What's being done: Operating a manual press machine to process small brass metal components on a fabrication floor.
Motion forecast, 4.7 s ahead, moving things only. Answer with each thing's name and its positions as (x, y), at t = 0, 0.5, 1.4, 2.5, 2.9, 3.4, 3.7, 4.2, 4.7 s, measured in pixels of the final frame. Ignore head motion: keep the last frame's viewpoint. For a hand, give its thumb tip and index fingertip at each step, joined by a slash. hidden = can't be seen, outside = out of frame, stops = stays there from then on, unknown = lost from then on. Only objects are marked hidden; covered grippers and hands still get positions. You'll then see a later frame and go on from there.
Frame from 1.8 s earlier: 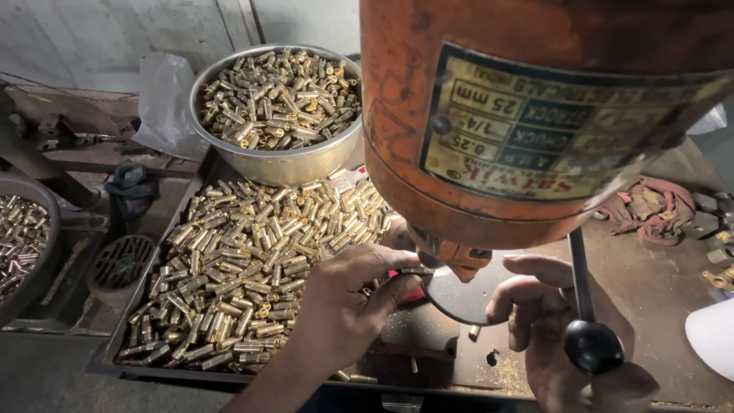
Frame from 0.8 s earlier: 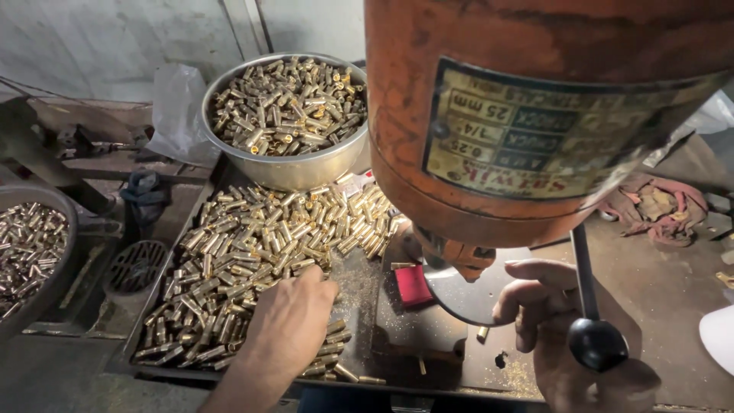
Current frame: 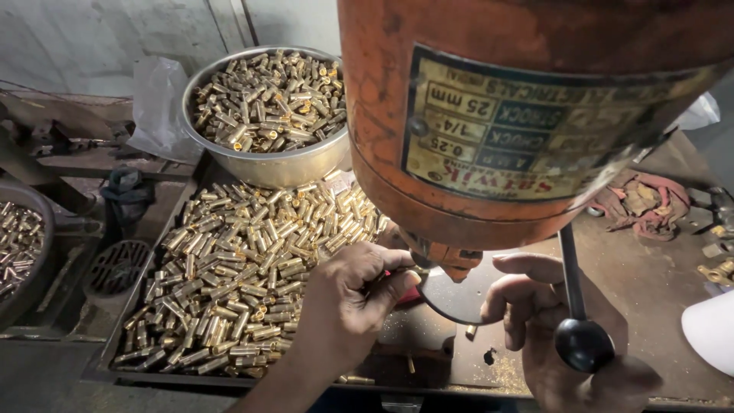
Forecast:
press lever with black ball knob: (584, 344) (541, 317) (585, 336) stops
left hand: (411, 279)/(406, 261) (414, 281)/(412, 264) (344, 274)/(348, 273) (368, 272)/(363, 256) (368, 252)/(365, 264) (366, 243)/(344, 270) (356, 227)/(342, 257) (243, 24)/(249, 24) (340, 241)/(342, 231)
right hand: (658, 359)/(512, 260) (544, 307)/(517, 262) (657, 352)/(519, 255) (648, 355)/(516, 261) (650, 355)/(512, 262) (643, 358)/(511, 268) (632, 333)/(512, 268) (605, 290)/(513, 266) (658, 356)/(516, 273)

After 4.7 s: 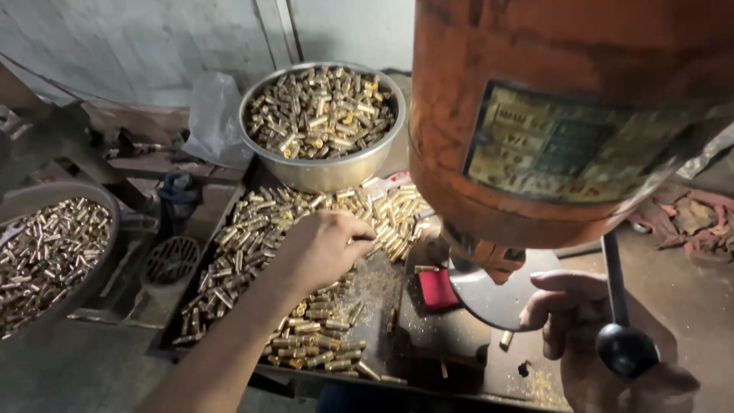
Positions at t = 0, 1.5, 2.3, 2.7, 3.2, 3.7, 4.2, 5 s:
press lever with black ball knob: (626, 350) (626, 350) (573, 342) (565, 332) (612, 364) stops
small brass tube: hidden (444, 280) (451, 287) (452, 285) (428, 263) hidden hidden hidden
small brass tube: hidden hidden hidden hidden hidden hidden (399, 282) (443, 285)
left hand: (372, 246)/(374, 237) (438, 291)/(438, 268) (447, 298)/(442, 278) (443, 293)/(443, 274) (413, 273)/(414, 261) (374, 331)/(373, 310) (390, 296)/(408, 275) (432, 287)/(440, 285)
right hand: (694, 369)/(547, 283) (666, 384)/(556, 280) (588, 354)/(586, 302) (580, 343)/(572, 299) outside/(556, 302) (644, 411)/(551, 305) outside/(548, 300) outside/(541, 299)

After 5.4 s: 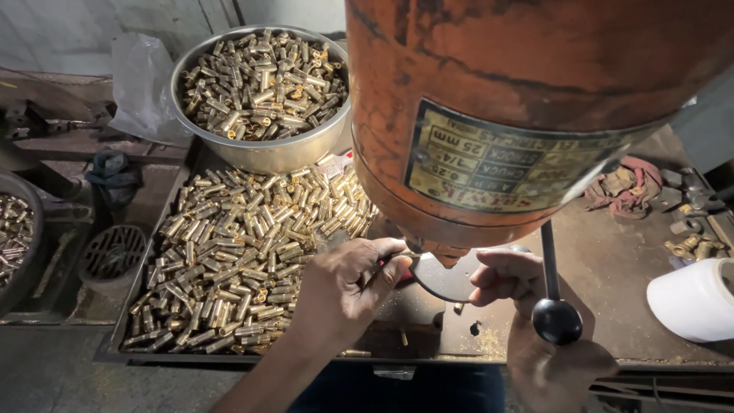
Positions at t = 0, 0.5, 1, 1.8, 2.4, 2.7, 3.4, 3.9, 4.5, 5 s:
press lever with black ball knob: (556, 321) (523, 299) (522, 296) (556, 317) (556, 317) (556, 317) (521, 302) (556, 311) stops
small brass tube: hidden hidden hidden hidden hidden (401, 252) (405, 254) (406, 259) (380, 259) (394, 295)
left hand: (405, 265)/(398, 248) (404, 266)/(399, 246) (405, 267)/(399, 247) (328, 332)/(317, 318) (383, 260)/(387, 250) (394, 260)/(392, 243) (403, 266)/(398, 248) (403, 267)/(397, 250) (378, 271)/(388, 268) (394, 305)/(391, 293)
right hand: (615, 355)/(496, 258) (528, 294)/(508, 250) (536, 298)/(508, 251) (598, 344)/(506, 254) (614, 357)/(500, 253) (614, 360)/(498, 254) (525, 301)/(507, 254) (635, 374)/(507, 264) (632, 342)/(499, 257) (593, 310)/(503, 252)

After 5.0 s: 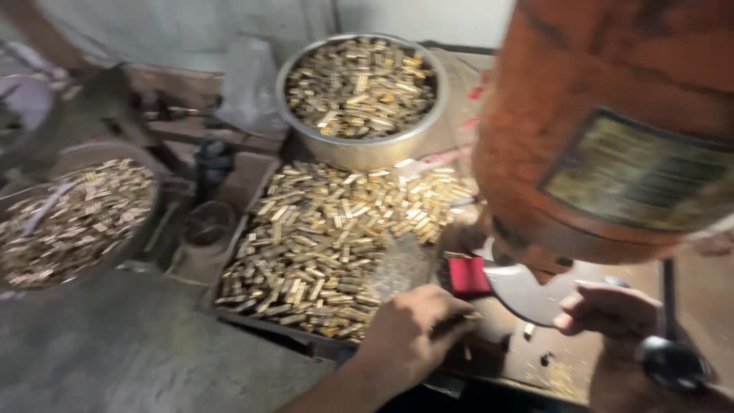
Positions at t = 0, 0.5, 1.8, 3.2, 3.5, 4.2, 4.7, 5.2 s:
press lever with black ball knob: (673, 365) (673, 365) (673, 365) (678, 362) (656, 343) (702, 369) stops
small brass tube: (471, 315) (470, 316) (488, 298) stops
small brass tube: hidden hidden hidden (505, 271) (503, 273) (416, 258) hidden hidden
left hand: (468, 326)/(465, 313) (472, 332)/(466, 313) (383, 256)/(385, 251) (500, 284)/(496, 261) (499, 286)/(497, 264) (423, 240)/(424, 244) (476, 311)/(462, 247) (508, 314)/(476, 277)
right hand: (711, 383)/(593, 293) outside/(650, 293) outside/(629, 306) (714, 375)/(623, 295) (650, 347)/(626, 297) outside/(630, 293) outside/(624, 292) outside/(619, 293)

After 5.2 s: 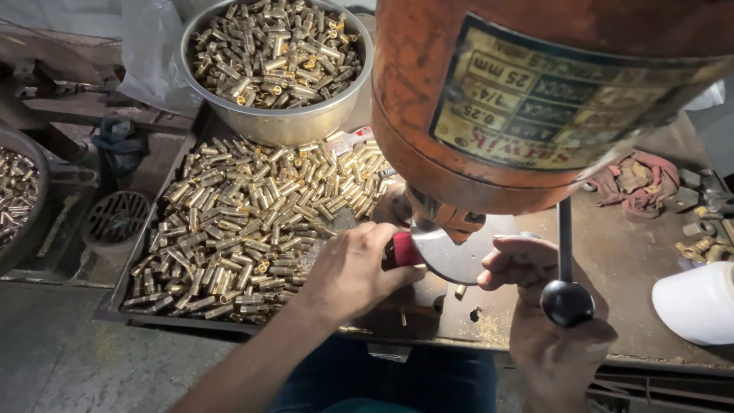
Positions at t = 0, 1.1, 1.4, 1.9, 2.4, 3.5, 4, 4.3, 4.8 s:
small brass tube: hidden (497, 321) (497, 321) (497, 321) (497, 321) (485, 310) hidden hidden hidden
small brass tube: hidden hidden hidden hidden hidden hidden (350, 236) (349, 225) (392, 229)
left hand: (422, 276)/(394, 245) (424, 271)/(419, 257) (445, 268)/(432, 258) (355, 230)/(341, 221) (312, 233)/(326, 231) (355, 244)/(350, 225) (358, 242)/(348, 229) (357, 236)/(348, 217) (387, 232)/(388, 226)
right hand: (612, 329)/(511, 244) (609, 332)/(504, 244) (607, 333)/(500, 244) (622, 340)/(504, 244) (619, 334)/(517, 244) (481, 319)/(481, 298) (551, 268)/(551, 270) (653, 296)/(564, 232) (660, 295)/(512, 222)

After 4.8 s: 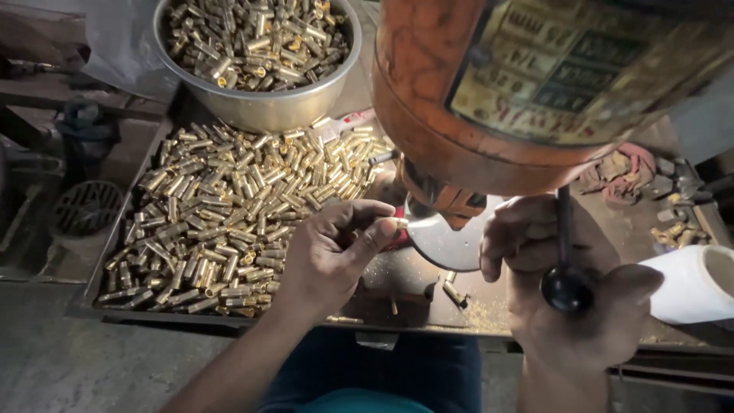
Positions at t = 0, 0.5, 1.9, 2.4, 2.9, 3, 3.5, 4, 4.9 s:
press lever with black ball knob: (567, 289) (562, 303) (574, 288) (574, 288) (574, 288) (574, 288) (574, 288) (574, 288) (533, 266)
small brass tube: (396, 223) (411, 231) hidden hidden hidden hidden hidden hidden hidden
small brass tube: hidden hidden hidden hidden (381, 217) (395, 218) (402, 222) (415, 224) (419, 230)
left hand: (391, 226)/(390, 219) (407, 243)/(401, 222) unknown
right hand: (667, 284)/(515, 215) (619, 280)/(519, 223) (677, 269)/(486, 238) (717, 289)/(488, 239) (686, 306)/(496, 237) (679, 299)/(493, 229) (680, 309)/(488, 230) (674, 311)/(496, 234) (523, 271)/(497, 237)

